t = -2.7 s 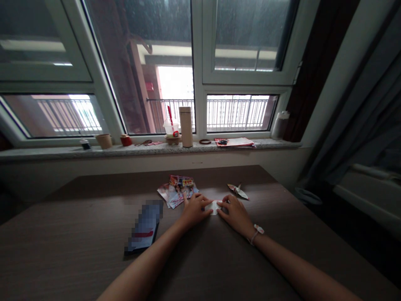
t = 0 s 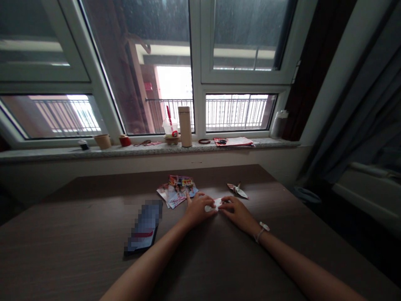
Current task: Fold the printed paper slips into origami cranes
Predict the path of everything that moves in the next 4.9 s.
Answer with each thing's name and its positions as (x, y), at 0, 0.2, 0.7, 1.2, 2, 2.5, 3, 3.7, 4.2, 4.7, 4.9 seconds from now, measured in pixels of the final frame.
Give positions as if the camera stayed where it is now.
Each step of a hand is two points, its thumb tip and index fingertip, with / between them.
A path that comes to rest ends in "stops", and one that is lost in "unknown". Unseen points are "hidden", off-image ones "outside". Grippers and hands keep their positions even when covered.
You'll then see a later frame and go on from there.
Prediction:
right hand: (222, 210)/(218, 209) (222, 211)/(217, 211) (223, 210)/(219, 208) (225, 204)/(224, 203) (229, 199)/(229, 199) (227, 199)/(227, 200) (226, 199)/(227, 201) (221, 206)/(227, 202) (219, 210)/(226, 201) (219, 207)/(227, 201) (221, 207)/(227, 201)

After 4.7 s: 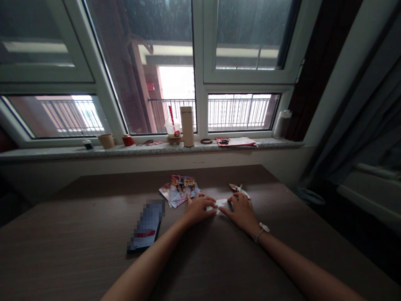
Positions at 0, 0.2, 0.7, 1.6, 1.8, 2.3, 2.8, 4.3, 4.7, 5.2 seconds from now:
right hand: (221, 208)/(229, 202) (223, 207)/(229, 202) (220, 212)/(228, 202) (221, 211)/(228, 201) (219, 212)/(228, 201) (225, 207)/(224, 208) (223, 211)/(221, 211) (232, 199)/(230, 196) (230, 200)/(230, 201) (225, 206)/(230, 202)

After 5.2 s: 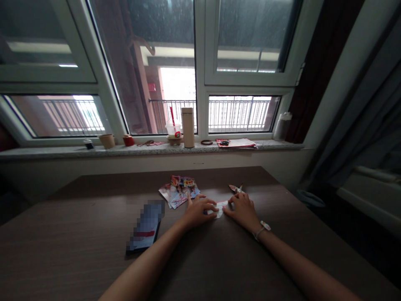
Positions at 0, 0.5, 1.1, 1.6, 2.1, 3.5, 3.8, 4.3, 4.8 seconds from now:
right hand: (225, 208)/(229, 204) (221, 215)/(228, 204) (225, 211)/(223, 207) (225, 209)/(224, 209) (228, 203)/(227, 198) (226, 208)/(230, 204) (223, 214)/(229, 204) (221, 214)/(227, 201) (224, 209)/(222, 208)

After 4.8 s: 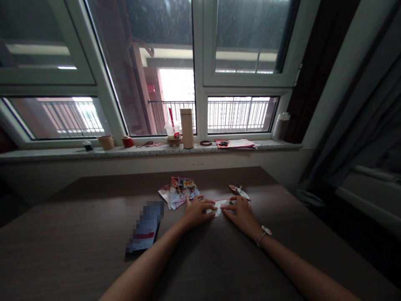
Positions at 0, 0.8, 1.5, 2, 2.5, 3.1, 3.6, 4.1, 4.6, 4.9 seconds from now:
left hand: (215, 215)/(217, 210) (215, 216)/(217, 211) (216, 219)/(217, 209) (214, 208)/(215, 206) (209, 205)/(209, 194) (210, 210)/(214, 204) (214, 212)/(216, 202) (216, 214)/(217, 205) (214, 211)/(215, 203) (214, 212)/(215, 205)
right hand: (224, 210)/(222, 208) (229, 203)/(228, 198) (229, 205)/(228, 199) (229, 206)/(226, 199) (230, 204)/(229, 206) (226, 209)/(221, 208) (225, 208)/(223, 205) (224, 209)/(219, 207) (222, 215)/(221, 208) (225, 216)/(221, 209)

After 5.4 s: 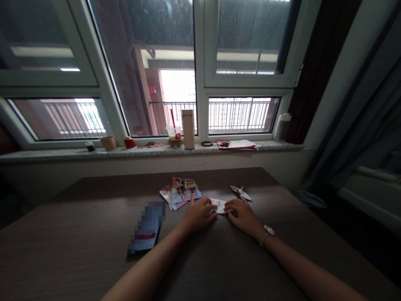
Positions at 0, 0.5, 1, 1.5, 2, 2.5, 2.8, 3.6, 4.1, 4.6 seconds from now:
right hand: (229, 212)/(224, 211) (228, 205)/(229, 203) (228, 208)/(223, 204) (225, 211)/(221, 204) stops

